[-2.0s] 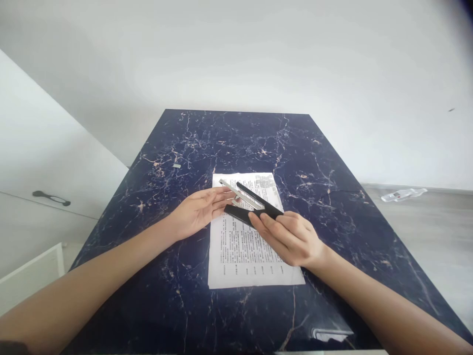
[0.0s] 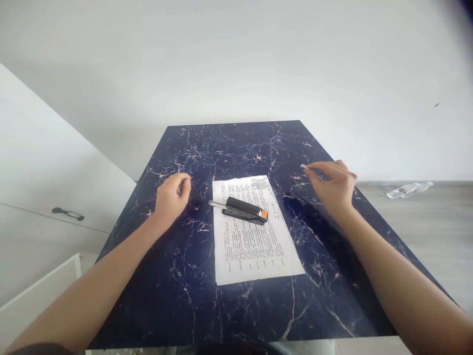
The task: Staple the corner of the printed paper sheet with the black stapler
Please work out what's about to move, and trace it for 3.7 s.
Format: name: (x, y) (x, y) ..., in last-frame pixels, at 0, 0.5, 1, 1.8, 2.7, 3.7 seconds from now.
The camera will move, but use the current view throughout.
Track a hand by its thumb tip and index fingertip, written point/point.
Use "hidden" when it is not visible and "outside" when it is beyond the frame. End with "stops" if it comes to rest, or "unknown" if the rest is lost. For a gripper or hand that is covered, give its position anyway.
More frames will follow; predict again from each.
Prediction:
strip of staples: (304, 167) (316, 169) stops
strip of staples: (180, 175) (179, 175) (203, 185) (220, 203) hidden hidden
left hand: (188, 184)/(192, 182) (181, 181)/(183, 180) (204, 187)/(204, 182) (221, 209)/(225, 206) (213, 213)/(230, 207) (223, 206)/(228, 204)
right hand: (307, 171)/(306, 168) (319, 174)/(316, 173) (306, 173)/(302, 173) (251, 219)/(245, 206) (257, 219)/(250, 208) (247, 226)/(243, 211)

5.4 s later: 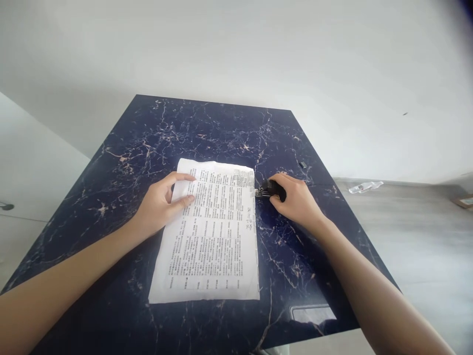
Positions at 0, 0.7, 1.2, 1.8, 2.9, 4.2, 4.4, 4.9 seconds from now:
black stapler: (271, 190) (271, 189) (270, 190) (267, 189) (253, 188) (276, 178) (279, 178) (232, 204)
printed paper sheets: (211, 227) (218, 230) (219, 232) (220, 232) (214, 229) (222, 232) (223, 234) (223, 221)
left hand: (194, 197)/(195, 181) (200, 202)/(201, 183) (202, 208)/(208, 188) (202, 210)/(210, 189) (204, 209)/(211, 190) (201, 206)/(206, 187) (200, 209)/(209, 201) (212, 230)/(212, 192)
right hand: (277, 196)/(268, 187) (277, 196)/(268, 187) (275, 196)/(265, 187) (261, 190)/(258, 184) (251, 190)/(245, 183) (276, 180)/(274, 169) (280, 185)/(281, 170) (239, 210)/(233, 196)

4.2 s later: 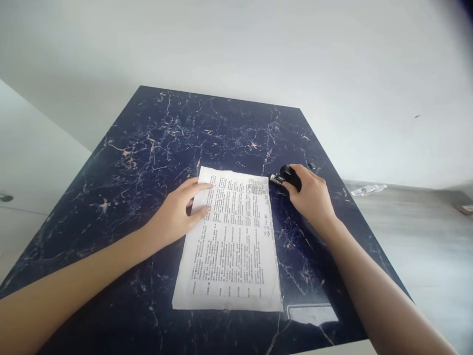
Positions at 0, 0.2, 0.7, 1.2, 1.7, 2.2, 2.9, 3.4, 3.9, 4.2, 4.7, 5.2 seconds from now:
black stapler: (286, 178) (289, 178) (241, 205) (238, 208) (236, 208) (239, 206) (237, 208) (252, 200) (235, 210) (241, 214) stops
printed paper sheets: (231, 235) (233, 237) (232, 224) stops
strip of staples: hidden hidden hidden hidden hidden hidden hidden (191, 183) (215, 236) (214, 241) (247, 225) (318, 190)
left hand: (209, 206)/(214, 186) (207, 209)/(217, 201) (219, 231)/(219, 191) (218, 230)/(219, 187) (162, 168)/(200, 173) (170, 174)/(193, 164) (205, 192)/(219, 187) (187, 179)/(191, 174) (219, 244)/(211, 244) (219, 249)/(190, 254) (219, 249)/(220, 244) (207, 224)/(206, 225)
right hand: (287, 181)/(285, 169) (290, 186)/(292, 170) (249, 212)/(243, 197) (262, 202)/(247, 200) (258, 205)/(246, 202) (249, 213)/(242, 205) (247, 234)/(217, 236) (257, 207)/(253, 199) (232, 245)/(230, 219) (228, 261)/(217, 258) (257, 224)/(249, 231) (315, 194)/(322, 190)

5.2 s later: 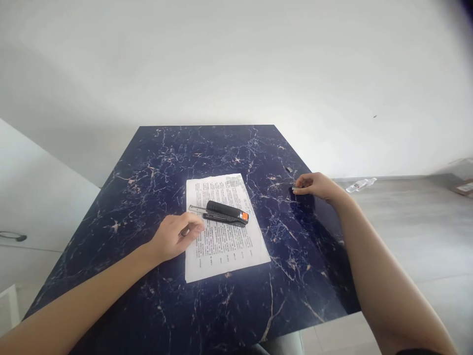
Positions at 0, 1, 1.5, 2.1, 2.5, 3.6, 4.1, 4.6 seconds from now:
black stapler: (225, 214) (225, 214) (225, 214) (225, 214) (225, 214) (225, 214) (225, 214) (182, 237)
strip of staples: (289, 171) (289, 171) (284, 175) (273, 180) hidden hidden hidden hidden
strip of staples: (293, 189) (292, 180) (284, 176) (274, 180) hidden hidden (129, 196) (129, 196)
left hand: (200, 226)/(200, 228) (193, 214)/(191, 219) (194, 205)/(196, 197) (184, 235)/(192, 212) (135, 269)/(151, 239) (151, 254)/(149, 241) (149, 256)/(145, 243) (176, 243)/(172, 233)
right hand: (291, 193)/(298, 189) (292, 181)/(292, 178) (285, 176)/(283, 172) (277, 179)/(276, 176) (181, 192)/(175, 189) (126, 202)/(122, 200) (224, 193)/(231, 198) (192, 247)/(188, 221)

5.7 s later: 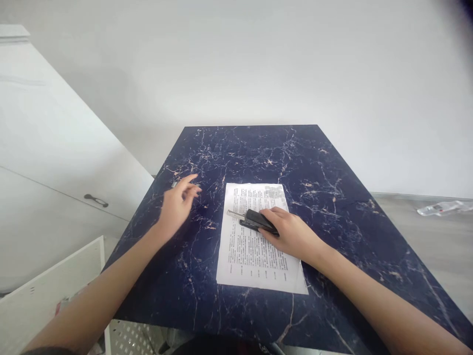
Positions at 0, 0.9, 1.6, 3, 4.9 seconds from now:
black stapler: (259, 223) (258, 222) (259, 222) (287, 199) (292, 199)
left hand: (196, 186)/(198, 177) (238, 213)/(241, 211) (239, 217)/(243, 212) (225, 205)/(225, 195) (231, 209)/(235, 203)
right hand: (264, 228)/(261, 220) (264, 228)/(260, 220) (263, 228)/(258, 219) (290, 203)/(284, 194) (292, 204)/(284, 197)

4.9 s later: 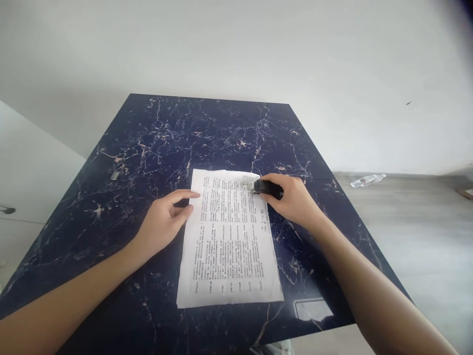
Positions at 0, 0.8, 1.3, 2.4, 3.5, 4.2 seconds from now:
black stapler: (268, 188) (271, 184) (269, 184) (269, 185) (263, 184) (289, 166)
left hand: (196, 206)/(201, 198) (193, 206)/(197, 198) (191, 206)/(196, 198) (194, 204)/(197, 196) (194, 204)/(197, 196) (207, 224)/(214, 212)
right hand: (267, 194)/(258, 186) (269, 176)/(263, 178) (270, 176)/(262, 177) (267, 177)/(260, 183) (262, 184)/(256, 182) (291, 175)/(290, 160)

